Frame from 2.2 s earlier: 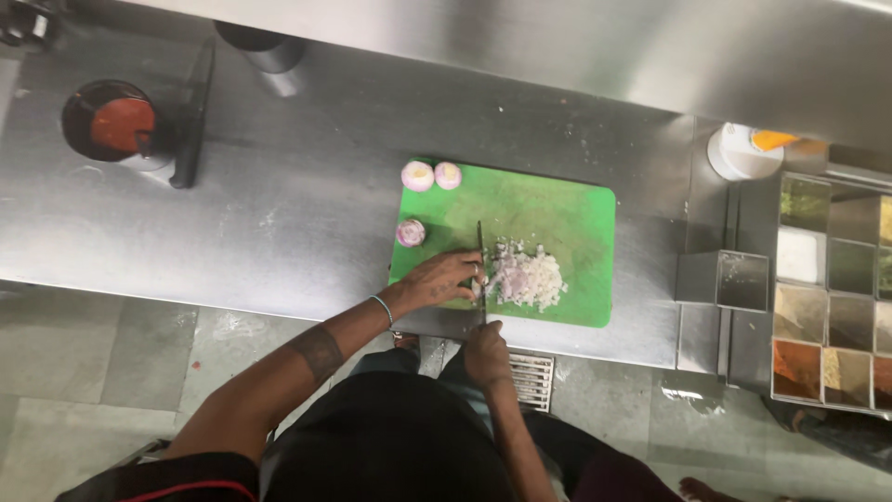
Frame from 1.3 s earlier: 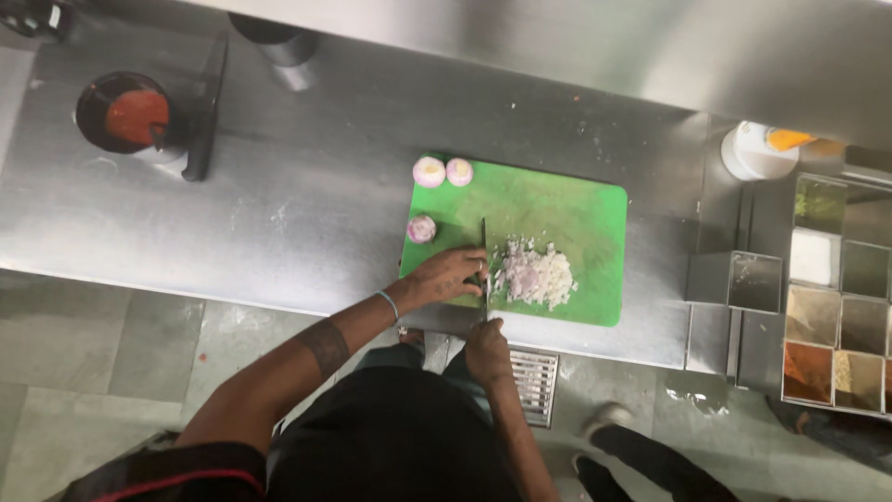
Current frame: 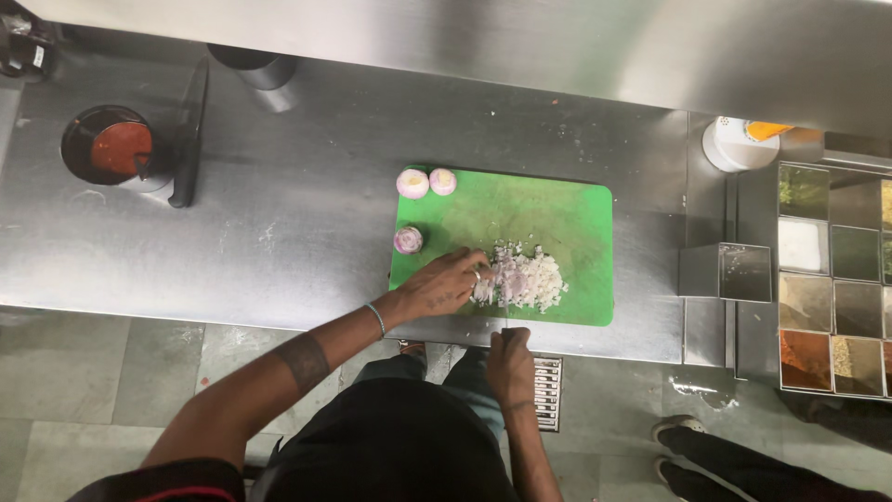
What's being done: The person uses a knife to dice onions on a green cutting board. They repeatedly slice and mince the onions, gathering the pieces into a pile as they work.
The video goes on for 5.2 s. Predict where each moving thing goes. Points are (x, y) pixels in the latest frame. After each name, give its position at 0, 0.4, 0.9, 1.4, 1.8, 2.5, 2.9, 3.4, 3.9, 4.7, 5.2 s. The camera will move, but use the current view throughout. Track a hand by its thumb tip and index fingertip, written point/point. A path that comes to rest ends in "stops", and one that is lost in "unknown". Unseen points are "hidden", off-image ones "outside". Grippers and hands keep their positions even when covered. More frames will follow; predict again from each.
black-handled kitchen knife: (505, 286) (513, 274) (493, 249) (502, 257) (522, 255) (496, 290) (490, 284) (492, 281) (490, 284) (483, 282) (482, 283)
left hand: (471, 290)/(494, 273) (470, 297)/(484, 288) (472, 293)/(475, 287) (473, 305)/(473, 285) (480, 301)/(486, 291) (483, 298)/(483, 292) (485, 297)/(483, 290) (478, 298)/(480, 282) (479, 294)/(476, 289) stops
right hand: (495, 334)/(509, 335) (498, 328)/(514, 330) (480, 295)/(493, 292) (493, 300)/(503, 291) (498, 312)/(512, 307) (488, 340)/(498, 342) (487, 331)/(508, 332) (484, 332)/(499, 332) (478, 340)/(496, 336) (477, 333)/(492, 329) (474, 341)/(486, 341)

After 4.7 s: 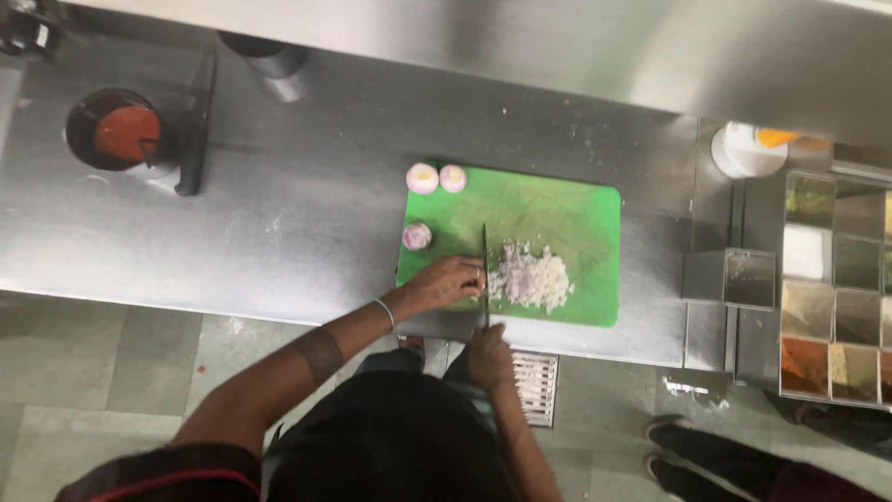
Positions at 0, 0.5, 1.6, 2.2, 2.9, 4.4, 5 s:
black-handled kitchen knife: (486, 279) (484, 280) (480, 280) (484, 280) (481, 284) (485, 302) (460, 271)
left hand: (477, 298)/(478, 286) (476, 299)/(476, 287) (471, 287)/(471, 282) (469, 289)/(471, 276) (472, 286)/(469, 279) (501, 272)/(502, 267) (514, 299)/(523, 263)
right hand: (479, 330)/(494, 326) (475, 338)/(487, 338) (468, 339)/(475, 330) (474, 335)/(483, 325) (474, 331)/(489, 337) (475, 333)/(486, 338) (459, 335)/(472, 335)

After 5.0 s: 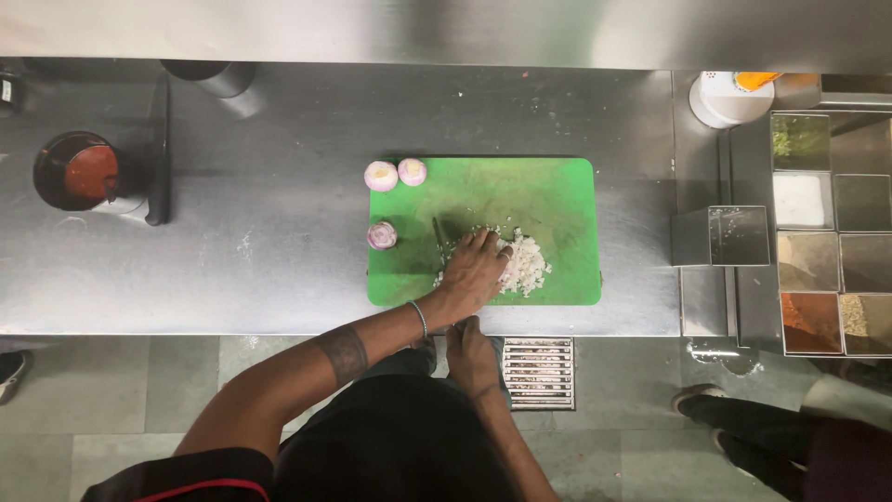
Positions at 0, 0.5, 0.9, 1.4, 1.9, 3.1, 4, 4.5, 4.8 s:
black-handled kitchen knife: (445, 265) (435, 267) (484, 270) (492, 266) (492, 265) (496, 266) (495, 278) (492, 263) (491, 262)
peeled red onion half: (507, 260) (515, 253) (502, 231) (469, 268) (471, 262) (474, 274) stops
left hand: (499, 286)/(503, 249) (520, 271)/(514, 253) (516, 240)/(509, 230) (464, 282)/(479, 271) (474, 280)/(473, 241) (474, 296)/(477, 266) (479, 285)/(478, 273) stops
right hand: (451, 329)/(464, 327) (437, 322)/(449, 323) (478, 316)/(482, 309) (486, 311)/(495, 320) (485, 313)/(493, 323) (494, 320)/(500, 321) (485, 342)/(495, 330) (487, 335)/(494, 322) (487, 325)/(496, 315)

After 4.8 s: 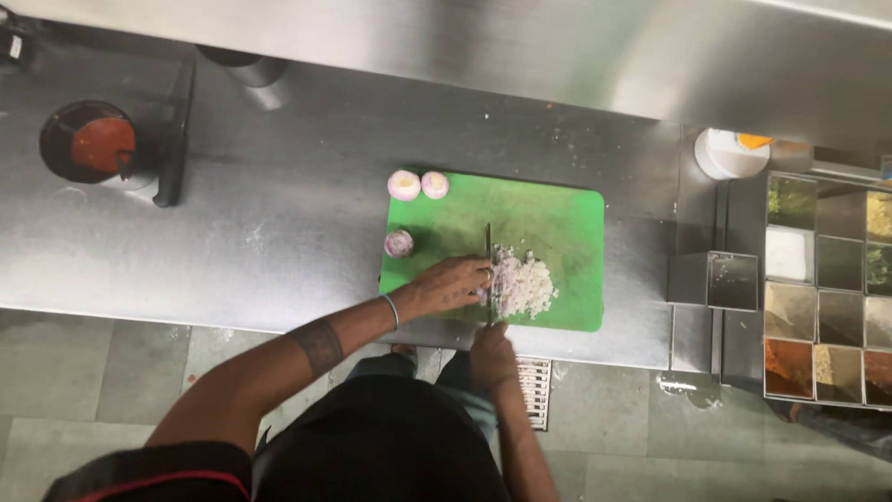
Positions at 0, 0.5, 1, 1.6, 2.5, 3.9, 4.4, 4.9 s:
right hand: (480, 340)/(489, 332) (475, 344)/(488, 338) (479, 340)/(487, 328) (488, 356)/(493, 352) (482, 348)/(487, 340) (479, 335)/(489, 337) (476, 336)/(490, 332) (472, 343)/(476, 332)

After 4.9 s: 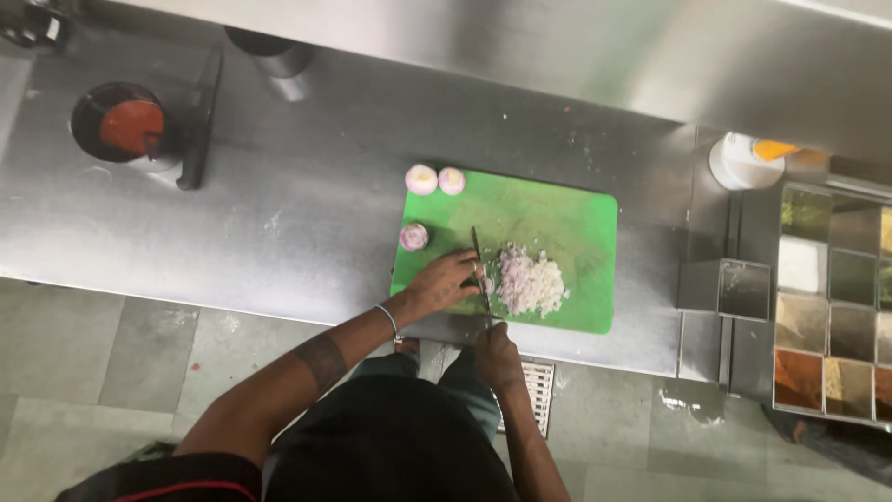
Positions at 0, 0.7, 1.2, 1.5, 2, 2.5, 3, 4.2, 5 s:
black-handled kitchen knife: (482, 279) (483, 282) (490, 293) (522, 273) (533, 273) (507, 283) (494, 287) stops
left hand: (477, 293)/(479, 274) (478, 288)/(487, 273) (472, 277)/(487, 248) (471, 281)/(488, 265) (480, 295)/(493, 288) (486, 302)/(488, 278) (486, 294)/(483, 287) (480, 290)/(476, 286) (484, 290)/(481, 279)
right hand: (478, 342)/(482, 331) (484, 335)/(500, 335) (486, 336)/(500, 339) (494, 321)/(508, 324) (500, 320)/(507, 323) (491, 330)/(503, 338) (482, 345)/(491, 341) (473, 338)/(491, 334) (484, 336)/(496, 339)

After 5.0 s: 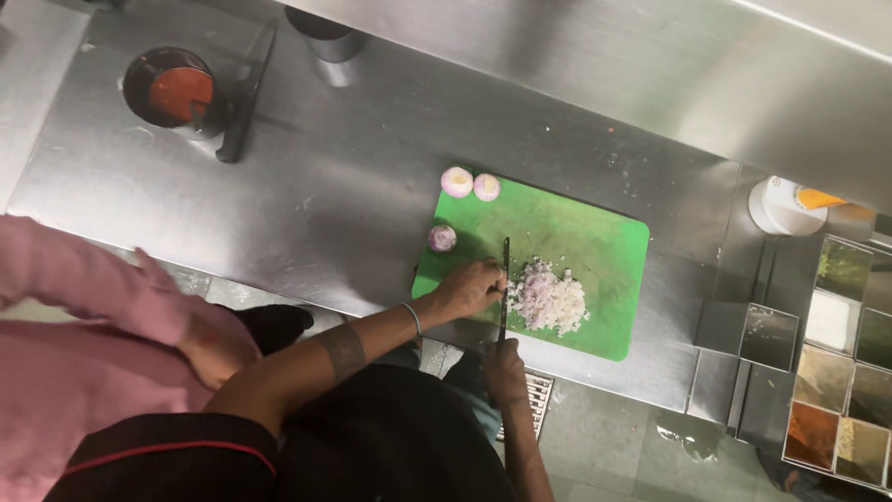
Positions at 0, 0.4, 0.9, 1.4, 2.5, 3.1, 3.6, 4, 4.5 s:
black-handled kitchen knife: (505, 294) (503, 294) (482, 287) (515, 288) (543, 301) (533, 306) (505, 298) (506, 294) (514, 293)
whole peeled red onion: (486, 187) (486, 187) (486, 187) (486, 187) (486, 187) (483, 186) (486, 225) (490, 296) (495, 296)
left hand: (500, 299)/(499, 287) (487, 300)/(489, 281) (468, 268)/(471, 254) (506, 292)/(501, 252) (462, 291)/(451, 254) (468, 209)/(496, 172) (490, 236)/(477, 201) (479, 314)/(483, 284) (489, 309)/(498, 299)
right hand: (491, 343)/(503, 347) (488, 345)/(498, 345) (473, 350)/(472, 344) (504, 350)/(504, 337) (528, 330)/(529, 328) (514, 352)/(510, 367) (502, 357)/(501, 356) (505, 347)/(510, 347) (504, 347)/(507, 349)

